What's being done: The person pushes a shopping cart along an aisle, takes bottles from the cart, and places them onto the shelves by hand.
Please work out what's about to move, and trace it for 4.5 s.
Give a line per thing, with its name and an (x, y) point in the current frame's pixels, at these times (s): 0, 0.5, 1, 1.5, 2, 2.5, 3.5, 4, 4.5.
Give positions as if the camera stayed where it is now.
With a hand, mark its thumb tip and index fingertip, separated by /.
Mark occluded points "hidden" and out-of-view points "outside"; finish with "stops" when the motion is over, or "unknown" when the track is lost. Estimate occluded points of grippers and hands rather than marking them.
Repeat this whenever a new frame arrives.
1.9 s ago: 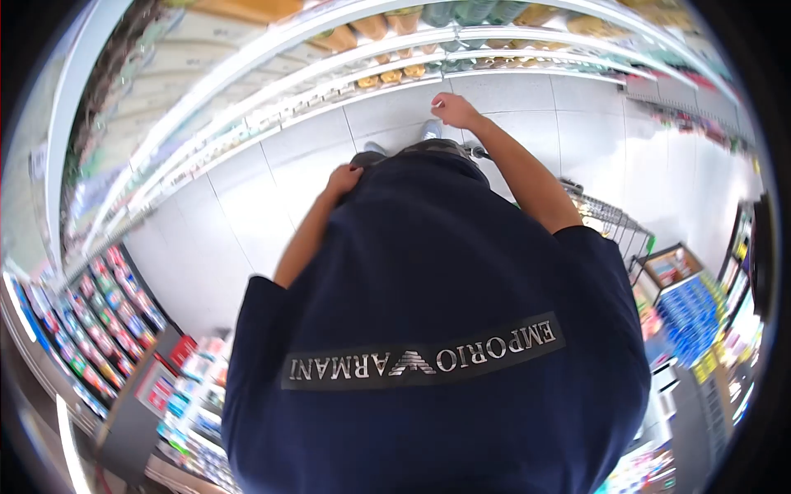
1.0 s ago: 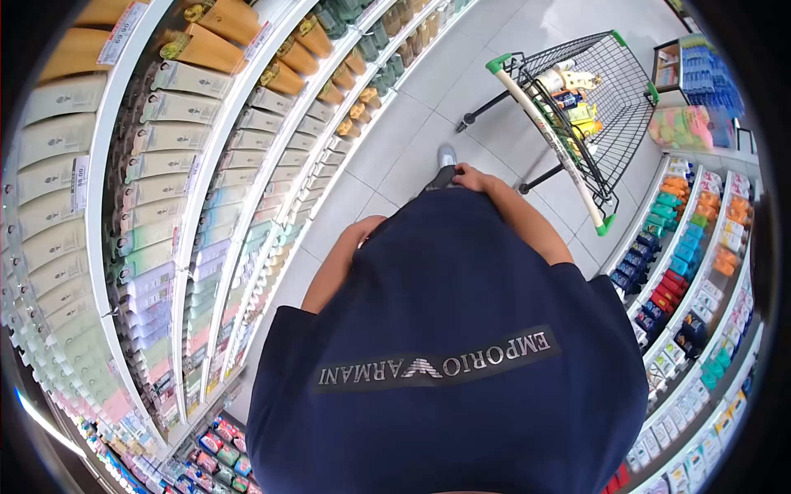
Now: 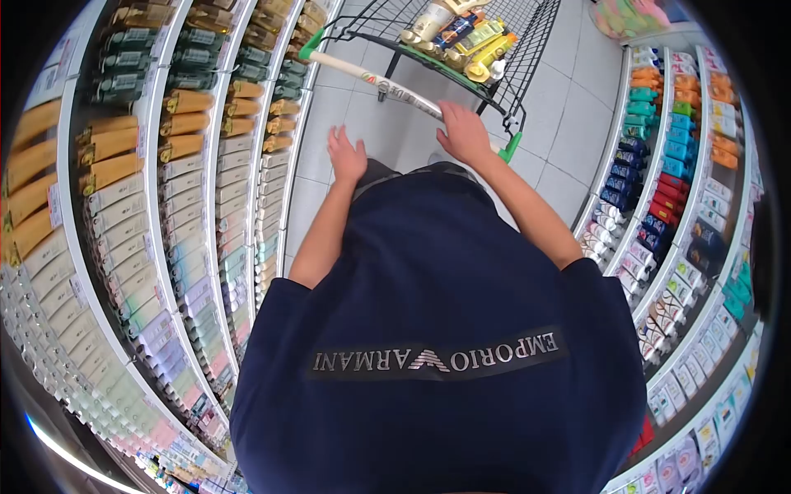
wire shopping cart with green trim: (451, 43) (451, 46) (461, 50) (466, 53) (474, 66) (471, 70) (468, 64) (470, 62) (475, 42)
opaque orange-gold tapered pump bottle: (476, 72) (476, 72) (476, 72) (468, 67) (482, 71) (486, 74) (486, 70) (487, 69) (490, 9)
left hand: (360, 140)/(339, 125) (367, 57)/(367, 41) (369, 70)/(367, 72) (375, 72)/(367, 69) (382, 69)/(377, 68) (384, 62)/(382, 63) (386, 62)/(382, 64) (388, 59)/(382, 62) (389, 50)/(384, 52)
right hand: (440, 128)/(439, 103) (441, 126)/(450, 121) (487, 78)/(482, 60) (482, 79)/(473, 65) (489, 78)/(479, 63) (498, 81)/(486, 63) (484, 78)/(478, 65) (489, 79)/(478, 62) (512, 18)/outside

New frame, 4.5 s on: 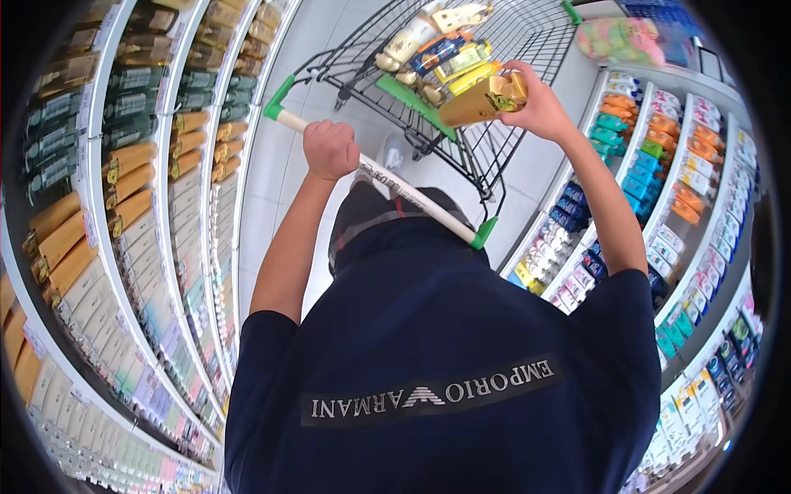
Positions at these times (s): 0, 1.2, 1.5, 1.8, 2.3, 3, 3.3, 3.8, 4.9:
wire shopping cart with green trim: (445, 80) (476, 13) stops
opaque orange-gold tapered pump bottle: (482, 100) (238, 308) (203, 381) (202, 413) (199, 423) (115, 347) (86, 290) (62, 250) (46, 227)
left hand: (353, 140)/(346, 142) (251, 340)/(249, 236) (205, 389)/(197, 327) (208, 419)/(192, 383) (205, 428)/(188, 401) (123, 351)/(110, 317) (89, 294)/(84, 263) (71, 243)/(60, 238) (72, 249)/(60, 262)
right hand: (504, 114)/(504, 68) (175, 276)/(134, 232) (158, 407)/(126, 374) (174, 432)/(155, 411) (177, 434)/(161, 428) (92, 353)/(84, 347) (53, 279)/(56, 277) (57, 277)/(49, 239) (54, 243)/(38, 215)

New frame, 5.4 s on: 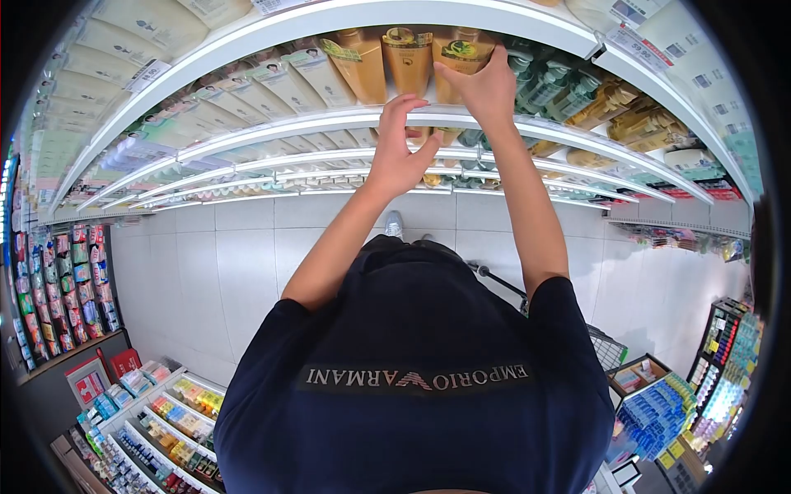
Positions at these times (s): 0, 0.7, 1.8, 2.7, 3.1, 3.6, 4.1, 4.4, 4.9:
wire shopping cart with green trim: (602, 347) (602, 347) (602, 347) (602, 347) (495, 454) (504, 466) (497, 460) (484, 457) (446, 479)
left hand: (437, 137)/(425, 103) (447, 153)/(440, 126) (516, 266)/(525, 194) (412, 383)/(428, 362) (373, 412)/(392, 396) (397, 453)/(410, 443) (394, 466)/(406, 453) (371, 464)/(382, 453) (352, 468)/(362, 458)
right hand: (437, 67)/(483, 50) (440, 76)/(492, 46) (549, 174)/(497, 127) (510, 365)/(513, 371) (499, 376)/(502, 381) (454, 397)/(468, 392) (437, 394)/(445, 388) (429, 390)/(444, 382) (415, 415)/(427, 408)

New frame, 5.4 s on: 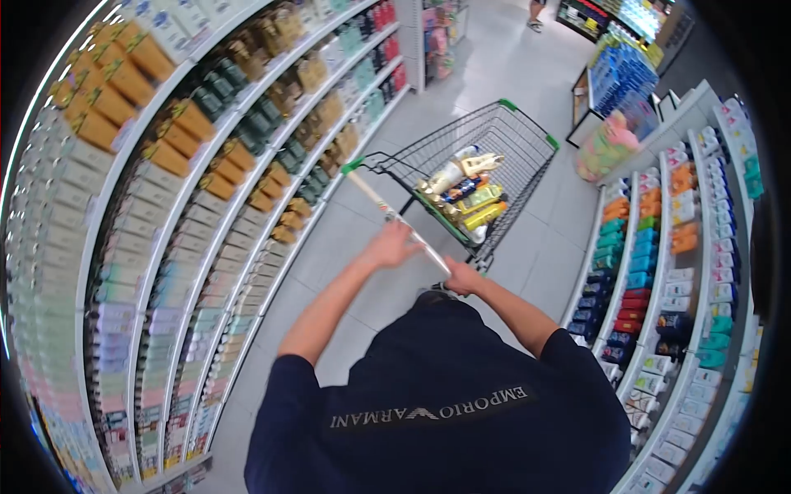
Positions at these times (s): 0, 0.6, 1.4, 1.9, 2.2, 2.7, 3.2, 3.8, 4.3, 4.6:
wire shopping cart with green trim: (463, 179) (445, 131) (452, 104) (465, 99) (472, 106) (478, 108) (499, 98) stops
clear amber pump bottle: (453, 193) (453, 193) (453, 193) (461, 178) (487, 142) (500, 57) (410, 79) (328, 100) (325, 106) (316, 89)
left hand: (421, 247)/(408, 233) (379, 159)/(365, 165) (379, 143)/(373, 144) (388, 121)/(385, 118) (400, 111)/(397, 111) (425, 93)/(420, 97) (409, 59)/(408, 57) (302, 79)/(315, 83) (316, 98)/(310, 98) (314, 89)/(297, 87)
right hand: (450, 282)/(448, 269) (443, 246)/(445, 237) (469, 181)/(472, 170) (463, 166)/(465, 154) (489, 127)/(494, 121) (508, 26)/(504, 26) (403, 37)/(401, 36) (311, 74)/(311, 73) (302, 82)/(298, 78) (308, 77)/(301, 70)

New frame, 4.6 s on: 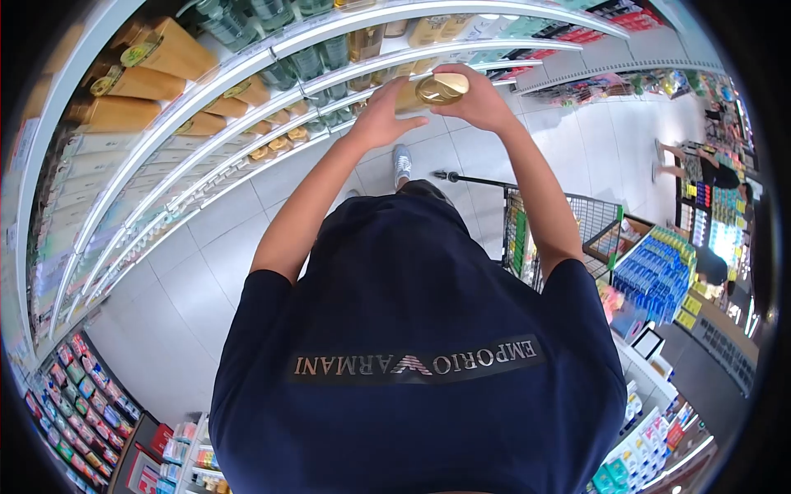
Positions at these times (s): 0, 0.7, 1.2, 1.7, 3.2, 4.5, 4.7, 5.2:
clear amber pump bottle: (429, 93) (400, 49) (390, 49) (381, 48) (383, 48) hidden hidden hidden
left hand: (424, 122)/(405, 80) (401, 67)/(396, 37) (387, 61)/(380, 44) (384, 62)/(375, 48) (392, 60)/(379, 52) (419, 154)/(416, 144) (445, 184)/(444, 175) (524, 199)/(530, 180)
right hand: (436, 108)/(437, 73) (421, 45)/(422, 21) (416, 44)/(418, 20) (406, 41)/(409, 23) (403, 26)/(400, 14) (506, 177)/(508, 166) (535, 236)/(543, 234) (547, 251)/(538, 253)

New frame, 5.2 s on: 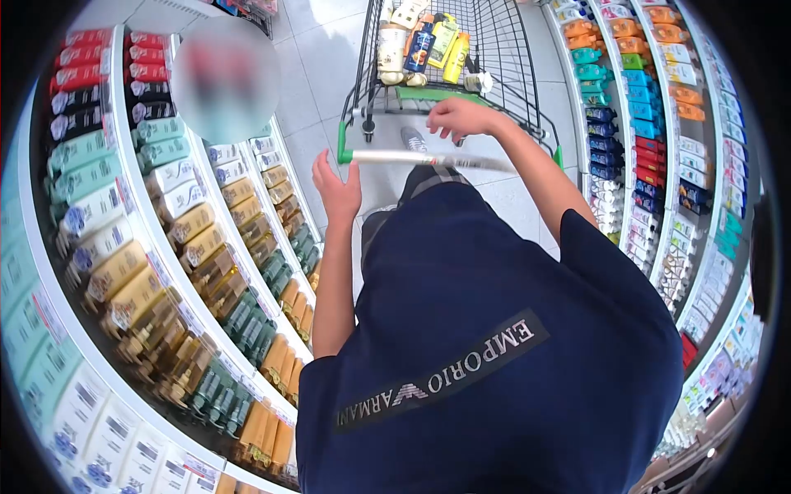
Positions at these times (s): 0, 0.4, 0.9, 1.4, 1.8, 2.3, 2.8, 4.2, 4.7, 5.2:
wire shopping cart with green trim: (445, 68) (441, 52) (433, 34) (434, 37) (404, 76) stops
clear amber pump bottle: (417, 79) (414, 75) (410, 73) (432, 53) (377, 94) (264, 313) (198, 412) (228, 409) (225, 430) (222, 428)
left hand: (352, 164)/(327, 151) (342, 141)/(340, 135) (343, 145)/(339, 134) (341, 122)/(335, 117) (339, 142)/(311, 80) (305, 302)/(264, 278) (269, 399)/(213, 369) (272, 414)/(232, 386) (246, 440)/(226, 412) (246, 439)/(223, 412)
right hand: (431, 121)/(436, 126) (416, 82)/(417, 71) (406, 89)/(405, 76) (441, 48)/(434, 47) (463, 58)/(416, 46) (228, 356)/(211, 299) (181, 457)/(162, 425) (229, 432)/(183, 398) (250, 439)/(181, 424) (244, 439)/(199, 417)

